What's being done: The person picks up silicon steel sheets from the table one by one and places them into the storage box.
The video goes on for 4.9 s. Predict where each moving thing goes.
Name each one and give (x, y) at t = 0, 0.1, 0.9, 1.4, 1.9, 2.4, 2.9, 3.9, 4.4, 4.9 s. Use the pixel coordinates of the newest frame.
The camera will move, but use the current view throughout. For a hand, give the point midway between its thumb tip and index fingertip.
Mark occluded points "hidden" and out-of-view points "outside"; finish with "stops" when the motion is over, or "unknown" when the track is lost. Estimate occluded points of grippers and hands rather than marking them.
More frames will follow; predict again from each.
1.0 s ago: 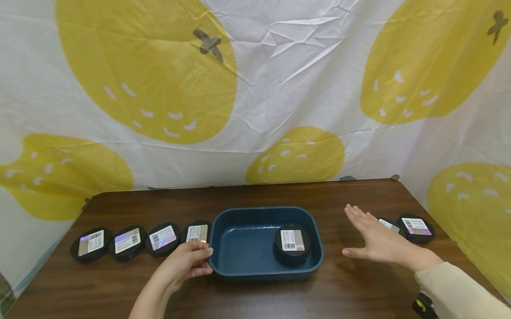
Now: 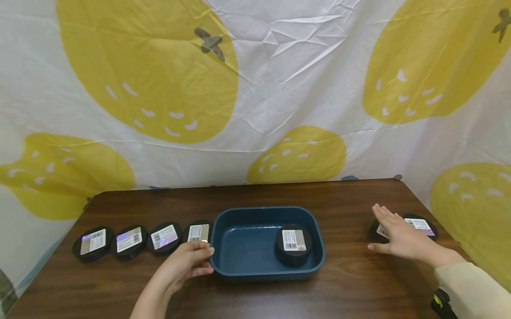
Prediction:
black round disc with barcode label: (381, 230) (381, 230) (381, 230) (383, 229) (383, 228) (379, 229) (377, 228) (373, 221) (368, 220) (359, 220)
right hand: (357, 220) (360, 221) (369, 225) (368, 225) (368, 225) (364, 226) (363, 224) (358, 217) (353, 216) (345, 216)

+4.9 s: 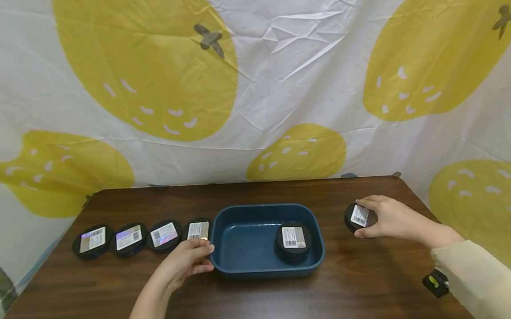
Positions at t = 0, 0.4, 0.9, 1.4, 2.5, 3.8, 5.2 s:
black round disc with barcode label: (359, 217) (350, 216) (332, 214) (315, 219) (293, 225) (291, 231) (291, 232)
right hand: (344, 214) (336, 213) (319, 211) (305, 216) (285, 221) (281, 228) (281, 227)

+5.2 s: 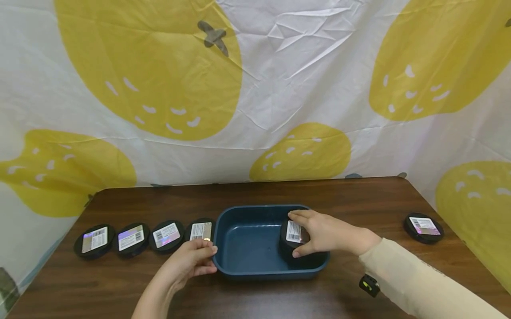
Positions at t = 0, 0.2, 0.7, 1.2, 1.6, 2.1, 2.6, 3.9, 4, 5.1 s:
right hand: (285, 228) (285, 226) (292, 224) (301, 224) (310, 225) unknown

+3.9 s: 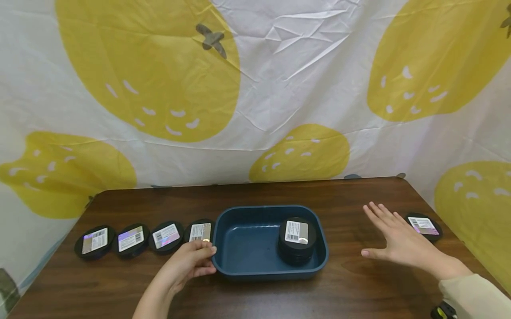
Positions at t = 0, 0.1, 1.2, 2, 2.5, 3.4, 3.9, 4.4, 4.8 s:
black round disc with barcode label: (423, 226) (423, 226) (423, 226) (423, 226) (423, 226) (414, 222) stops
right hand: (351, 223) (352, 223) (377, 216) (389, 211) (392, 212) (397, 215) stops

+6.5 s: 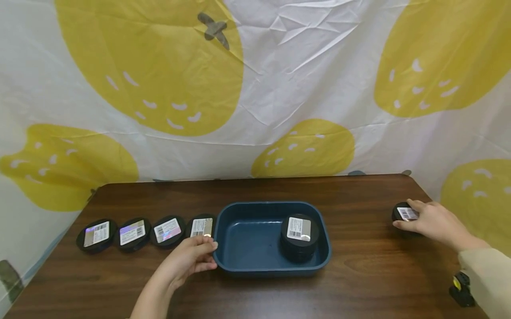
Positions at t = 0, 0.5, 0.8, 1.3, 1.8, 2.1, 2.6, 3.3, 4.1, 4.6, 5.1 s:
black round disc with barcode label: (407, 214) (399, 212) (395, 211) (391, 211) (384, 211) (376, 210) (362, 209) (338, 210) (312, 214) (302, 220) (298, 223)
right hand: (385, 206) (379, 205) (374, 205) (369, 205) (363, 204) (356, 204) (343, 204) (322, 205) (297, 210) (289, 216) (285, 219)

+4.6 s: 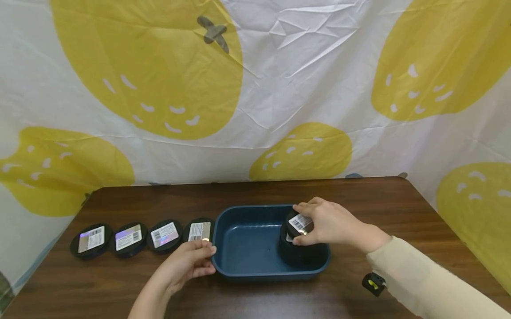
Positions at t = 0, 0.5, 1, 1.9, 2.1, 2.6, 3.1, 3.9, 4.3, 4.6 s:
right hand: (288, 220) (284, 223) (282, 223) (282, 222) (281, 222) (305, 210) (317, 227) (315, 236) stops

